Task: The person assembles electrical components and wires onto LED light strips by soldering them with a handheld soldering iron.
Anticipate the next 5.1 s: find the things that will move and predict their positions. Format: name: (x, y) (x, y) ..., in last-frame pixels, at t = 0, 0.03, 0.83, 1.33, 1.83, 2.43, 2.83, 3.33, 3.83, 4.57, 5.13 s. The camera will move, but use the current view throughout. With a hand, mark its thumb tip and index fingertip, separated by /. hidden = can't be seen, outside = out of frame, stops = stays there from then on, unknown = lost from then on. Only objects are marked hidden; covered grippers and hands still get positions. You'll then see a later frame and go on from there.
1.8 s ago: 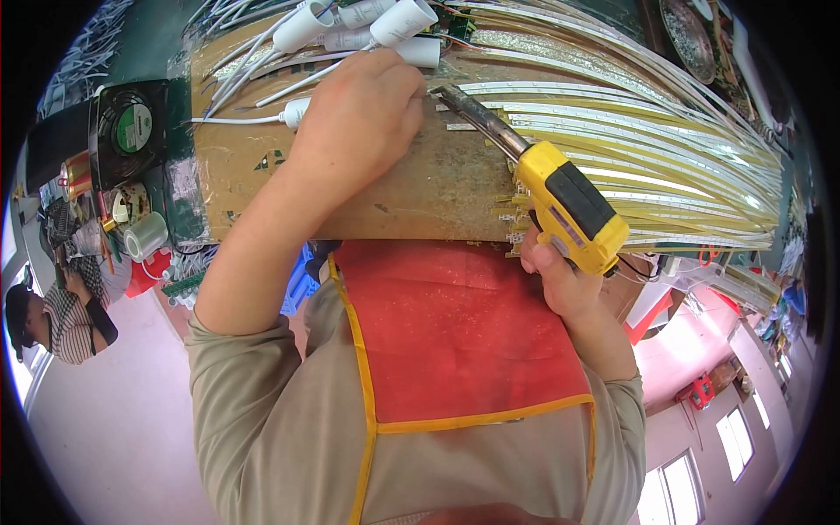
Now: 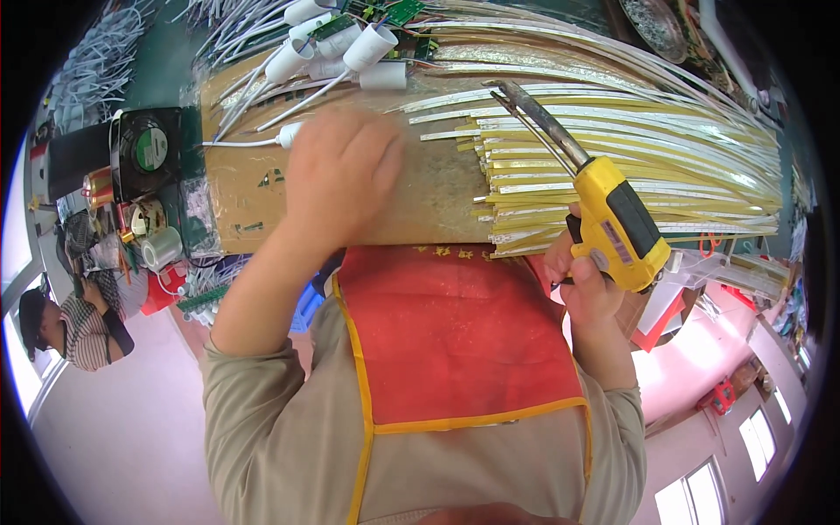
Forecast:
yellow soldering gun: (609, 213) (610, 212) (609, 206) (613, 200) (616, 207) (594, 202) (586, 212) (571, 210) (552, 212) (537, 207) (534, 199)
white end cap with cable and circuit board: hidden hidden hidden hidden outside (306, 173) (314, 182) (314, 181) (317, 178) (310, 172) (309, 171)
left hand: (395, 132)/(389, 118) (395, 141)/(391, 129) (429, 193)/(434, 137) (335, 45)/(326, 14) (253, 8)/outside (361, 183)/(357, 144) (379, 168)/(382, 149) (381, 159)/(377, 151) (381, 151)/(390, 140) (376, 132)/(390, 119) (377, 132)/(391, 121)
right hand: (576, 264)/(576, 202) (578, 263)/(577, 201) (576, 256)/(574, 196) (577, 249)/(577, 194) (581, 255)/(582, 199) (560, 256)/(559, 198) (551, 263)/(554, 204) (538, 262)/(543, 204) (526, 264)/(533, 215) (510, 259)/(515, 244) (511, 253)/(512, 228)

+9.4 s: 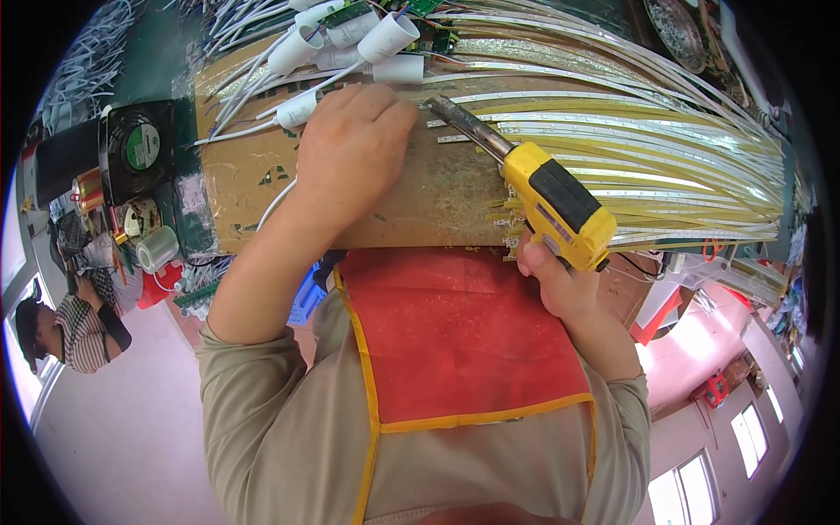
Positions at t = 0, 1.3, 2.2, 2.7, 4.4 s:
yellow soldering gun: (546, 196) (507, 186) (507, 188) (544, 209) (557, 203)
left hand: (397, 123)/(408, 114) (371, 116)/(378, 103) (381, 114)/(388, 103) (406, 120)/(410, 108) unknown
right hand: (520, 250)/(524, 223) (499, 241)/(510, 203) (500, 243)/(510, 204) (519, 260)/(527, 229) (524, 258)/(528, 229)

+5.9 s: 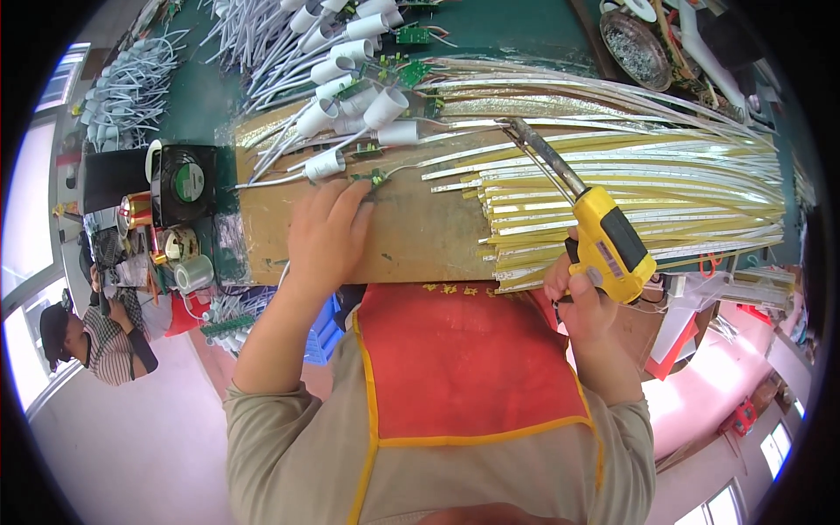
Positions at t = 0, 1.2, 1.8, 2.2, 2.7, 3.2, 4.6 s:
white end cap with cable and circuit board: (319, 217) (323, 172) stops
small bunch of white LED strips: hidden (627, 152) (631, 149) (636, 148) (634, 144) (623, 139) (598, 150)
left hand: (360, 207)/(362, 183) (432, 180)/(430, 166) (466, 162)/(460, 156) (476, 158)/(470, 152) (467, 158)/(464, 151) (445, 193)/(464, 167) (411, 185)/(429, 165)

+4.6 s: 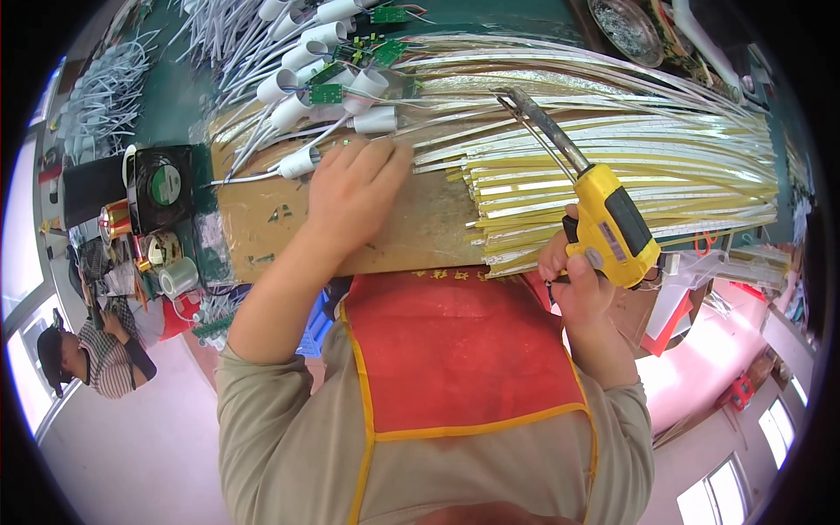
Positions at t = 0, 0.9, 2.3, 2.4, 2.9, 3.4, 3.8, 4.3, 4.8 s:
yellow soldering gun: (608, 215) (593, 204) (595, 212) (595, 212) (592, 224) (550, 244) (543, 234) (540, 231) (537, 228)
white end cap with cable and circuit board: hidden outside (291, 217) (297, 220) (302, 203) (303, 200) (312, 187) stops
left hand: (393, 170)/(411, 148) (285, 34)/(279, 16) (329, 244)/(335, 212) (341, 251)/(350, 221) (375, 218)/(382, 204) (380, 203)/(393, 184) (392, 172)/(405, 156) stops
right hand: (571, 259)/(568, 204) (560, 250)/(555, 200) (563, 255)/(557, 203) (562, 254)/(557, 202) (556, 272)/(552, 210) (514, 292)/(517, 240) (517, 284)/(522, 238) (516, 279)/(520, 242) (515, 277)/(521, 240)

